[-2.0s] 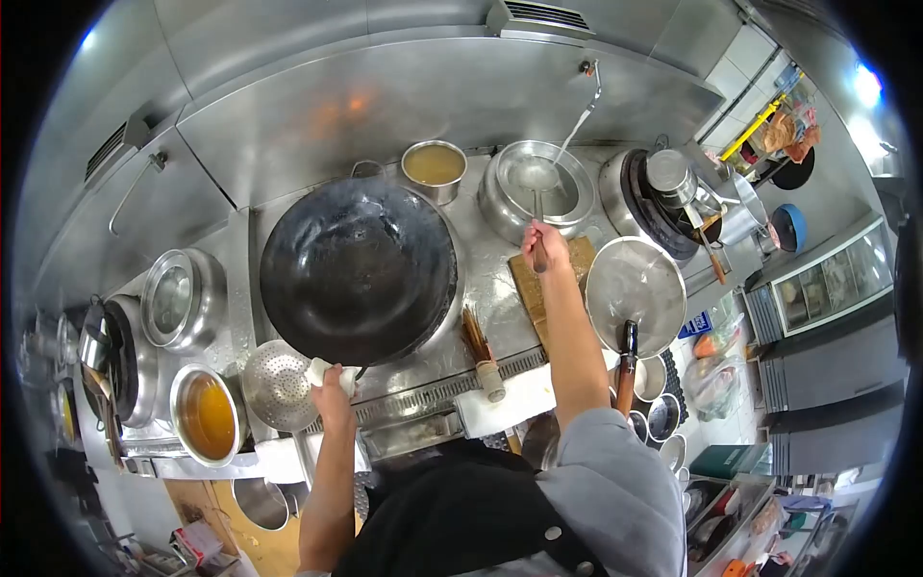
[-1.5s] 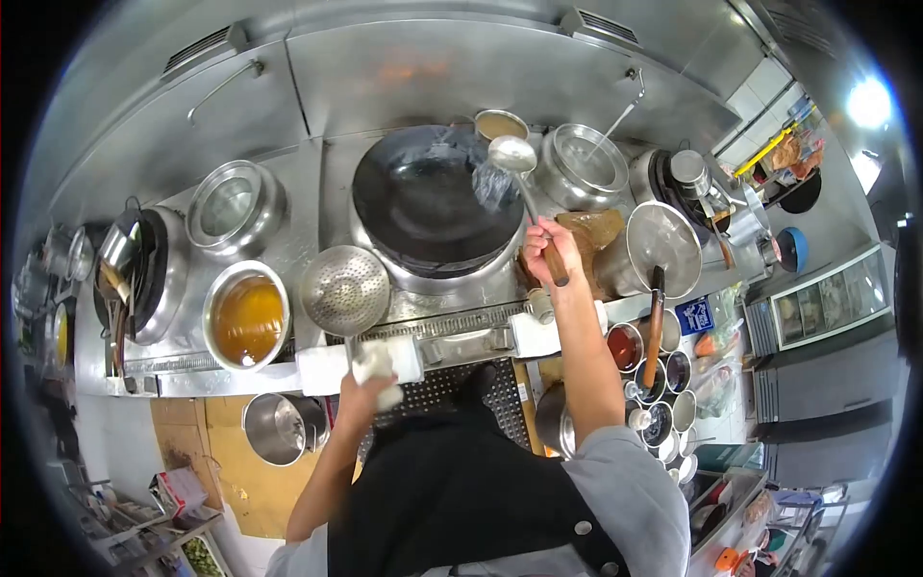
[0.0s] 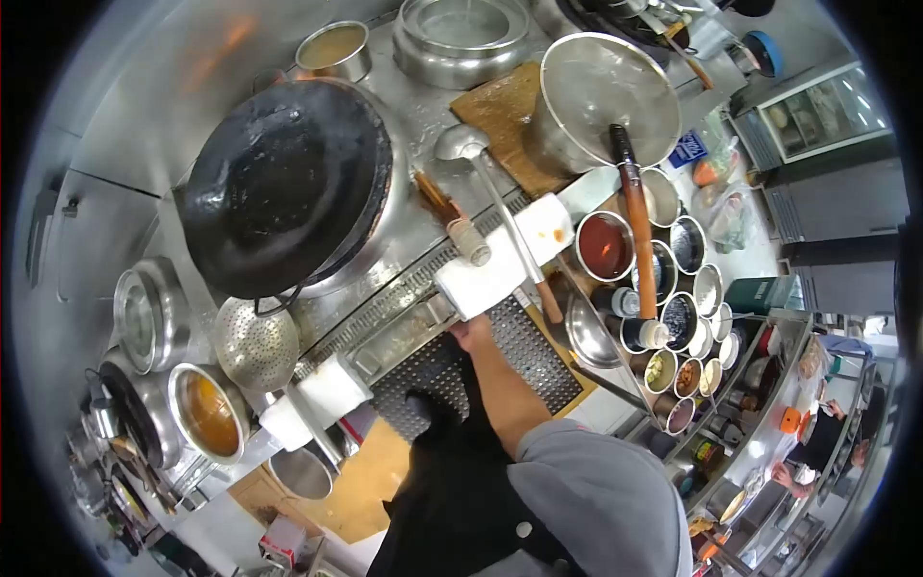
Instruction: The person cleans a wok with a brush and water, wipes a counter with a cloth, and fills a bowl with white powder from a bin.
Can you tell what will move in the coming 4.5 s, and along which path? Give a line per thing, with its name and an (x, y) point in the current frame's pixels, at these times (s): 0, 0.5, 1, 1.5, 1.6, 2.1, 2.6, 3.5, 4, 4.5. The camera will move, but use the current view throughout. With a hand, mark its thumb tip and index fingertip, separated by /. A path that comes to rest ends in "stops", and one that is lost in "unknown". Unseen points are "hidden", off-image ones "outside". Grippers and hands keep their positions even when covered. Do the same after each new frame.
off-white folded cloth: hidden hidden hidden hidden hidden (290, 502) (375, 460) (621, 549) outside outside
right hand: (467, 297)/(460, 294) (460, 300)/(453, 300) (465, 293)/(456, 292) (462, 294)/(450, 298) (466, 288)/(457, 289) (465, 300)/(460, 296) (492, 321)/(483, 334) outside outside outside

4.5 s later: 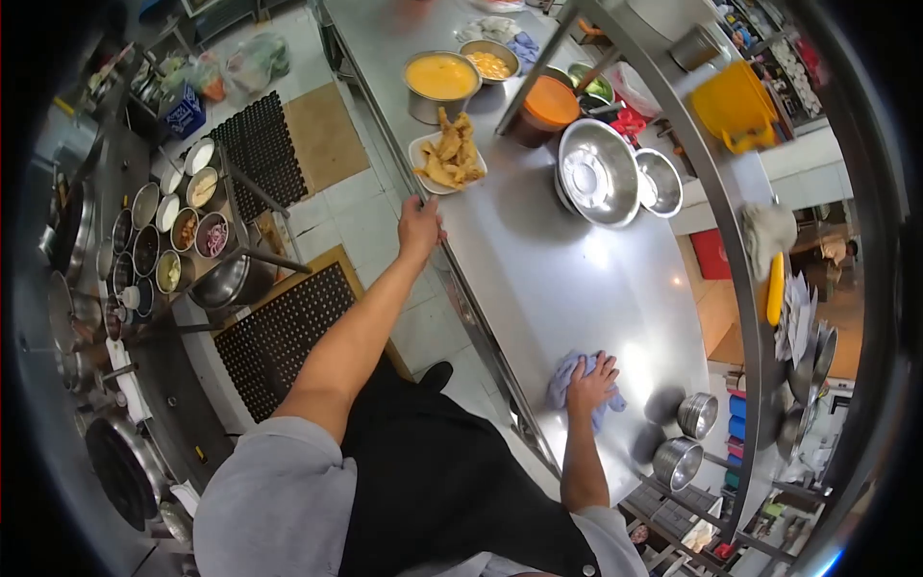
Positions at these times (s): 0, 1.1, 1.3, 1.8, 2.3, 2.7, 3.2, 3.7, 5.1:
blue wiping cloth: (583, 384) (478, 277) (475, 272) (501, 272) (486, 320) (425, 260) (392, 246) (447, 268) (630, 464)
white dish of fried pieces: (447, 159) (417, 279) (456, 276) hidden hidden hidden hidden hidden hidden
steel pot of white paste: (106, 260) (106, 260) (106, 260) (106, 260) (106, 260) (106, 260) (106, 258) (94, 230) (569, 339)
left hand: (436, 201)/(427, 203) (404, 299)/(401, 284) (438, 293)/(438, 277) (432, 317)/(421, 299) (334, 467)/(336, 469) (94, 295)/(96, 299) (103, 274)/(107, 271) (85, 254)/(89, 255) (657, 429)/(651, 424)
right hand: (573, 358)/(597, 347) (493, 254)/(520, 228) (494, 256)/(521, 227) (504, 250)/(530, 233) (468, 298)/(492, 274) (451, 233)/(475, 216) (445, 211)/(432, 217) (513, 250)/(505, 242) (664, 435)/(674, 422)

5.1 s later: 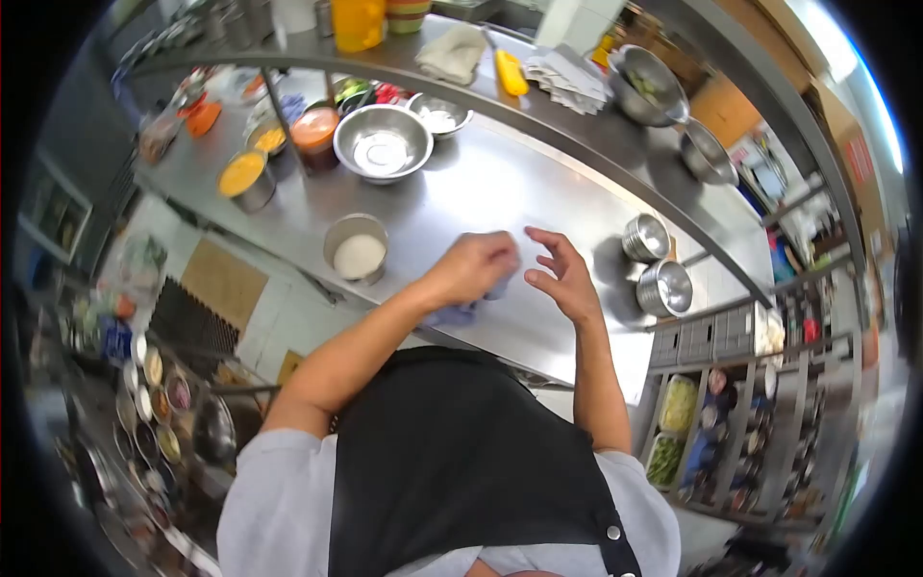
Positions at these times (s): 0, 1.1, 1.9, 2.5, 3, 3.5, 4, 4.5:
blue wiping cloth: (470, 293) (387, 225) (432, 302) (428, 317) (436, 308) (424, 308) (451, 294) (354, 223)
steel pot of white paste: (356, 250) (360, 259) (376, 279) (377, 264) (384, 255) (384, 255) (320, 308) (271, 376)
left hand: (513, 256)/(510, 259) (363, 232)/(367, 224) (360, 250)/(360, 246) (361, 252)/(360, 242) (364, 250)/(361, 246) (359, 243)/(357, 240) (302, 326)/(299, 319) (261, 391)/(256, 388)
right hand: (528, 256)/(534, 240) (381, 222)/(365, 228) (413, 262)/(403, 263) (421, 295)/(411, 284) (414, 294)/(406, 285) (406, 293)/(403, 278) (455, 274)/(471, 258) (335, 237)/(354, 205)

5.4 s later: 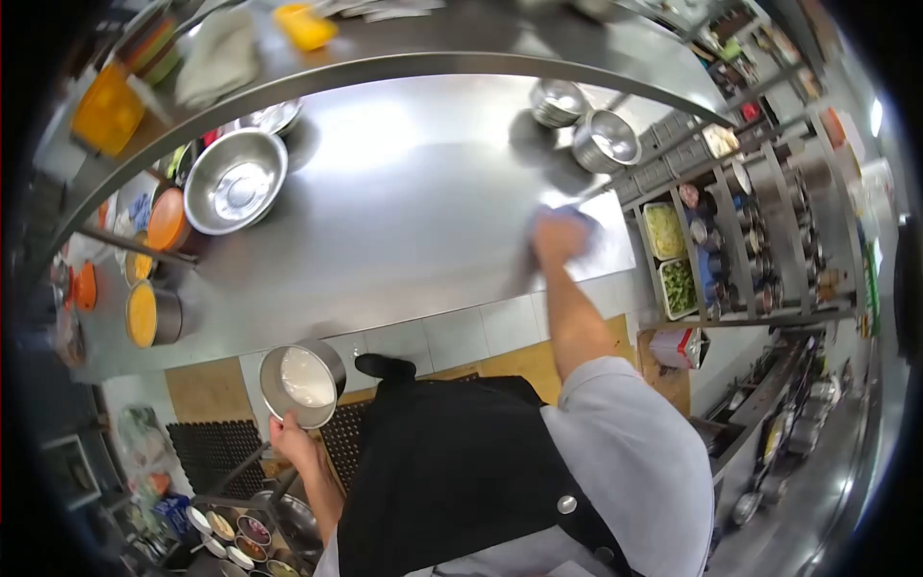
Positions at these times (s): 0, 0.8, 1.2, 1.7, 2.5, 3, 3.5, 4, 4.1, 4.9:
blue wiping cloth: (568, 231) (533, 199) stops
steel pot of white paste: (301, 384) (613, 260) (598, 235) (604, 230) (607, 288) (538, 511) outside outside outside outside
left hand: (289, 406)/(287, 405) (598, 253)/(593, 257) (585, 218)/(575, 226) (596, 136)/(584, 130) (595, 332)/(583, 339) (557, 526)/(555, 525) (627, 545)/(624, 543) (658, 445)/(657, 444) (660, 458)/(658, 453) (655, 463)/(653, 459)
right hand: (551, 216)/(556, 226) (652, 227)/(652, 213) (660, 378)/(653, 384) (676, 228)/(675, 224) (636, 300)/(635, 293) (567, 501)/(562, 506) outside outside outside outside

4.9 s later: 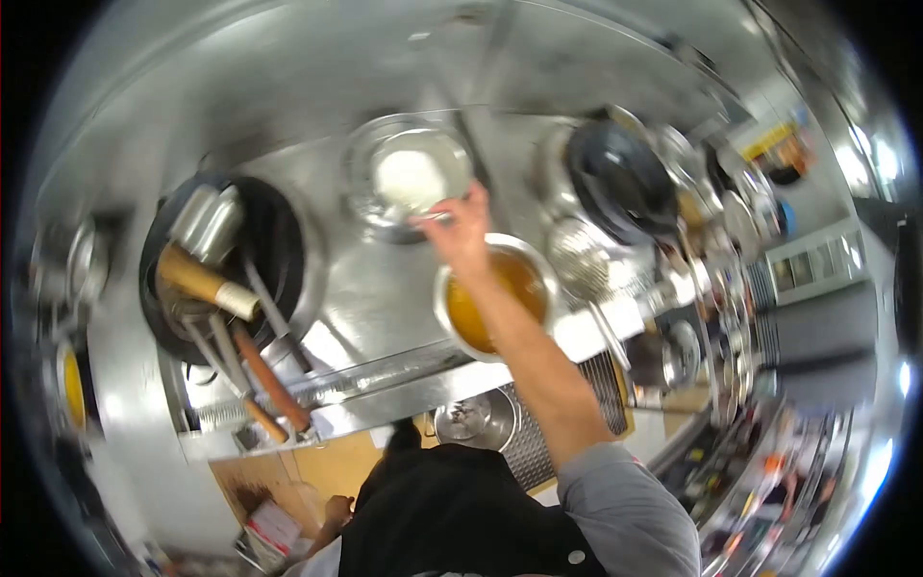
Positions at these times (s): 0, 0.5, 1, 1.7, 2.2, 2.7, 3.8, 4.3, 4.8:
steel pot of white paste: (418, 176) (627, 505) outside outside outside outside outside stops
left hand: (359, 503)/(356, 500) (450, 479)/(443, 477) outside outside outside (671, 574)/(671, 571) (691, 570)/(688, 567) stops
right hand: (416, 216)/(437, 209) (618, 537)/(630, 533) outside outside outside outside (666, 570)/(665, 570) stops

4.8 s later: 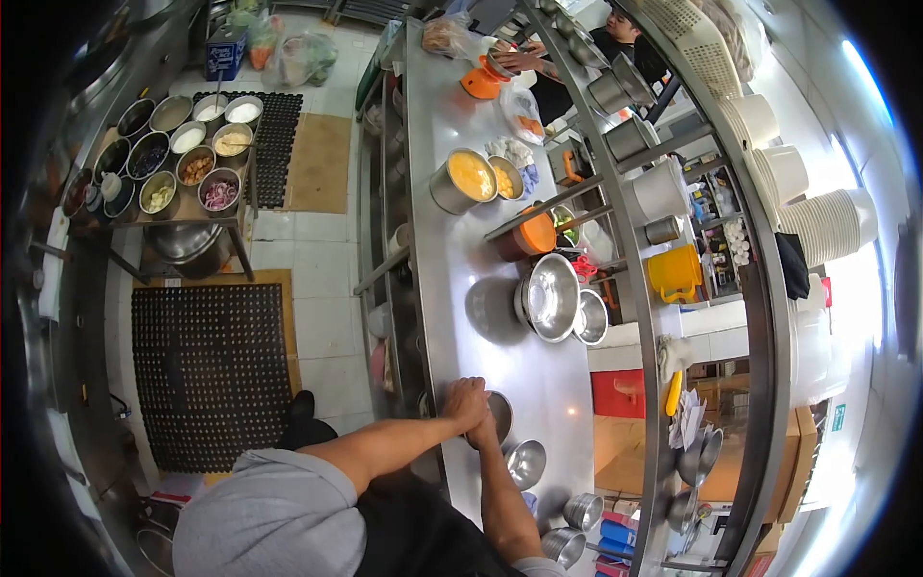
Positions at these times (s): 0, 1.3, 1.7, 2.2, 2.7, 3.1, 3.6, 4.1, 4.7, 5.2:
left hand: (489, 390)/(481, 386) (493, 386)/(487, 385) (494, 390)/(488, 386) (495, 392)/(489, 385) (497, 390)/(487, 385) (497, 391)/(490, 386) (495, 392)/(492, 387) (498, 392)/(491, 387) (494, 392)/(479, 387) (477, 416)/(471, 413)
right hand: (458, 408)/(464, 400) (461, 400)/(468, 382) (469, 407)/(475, 404) (462, 412)/(466, 410) (464, 405)/(467, 399) (464, 402)/(466, 395) (461, 418)/(459, 417) (466, 419)/(462, 411) (465, 428)/(467, 425) (488, 417)/(483, 415)

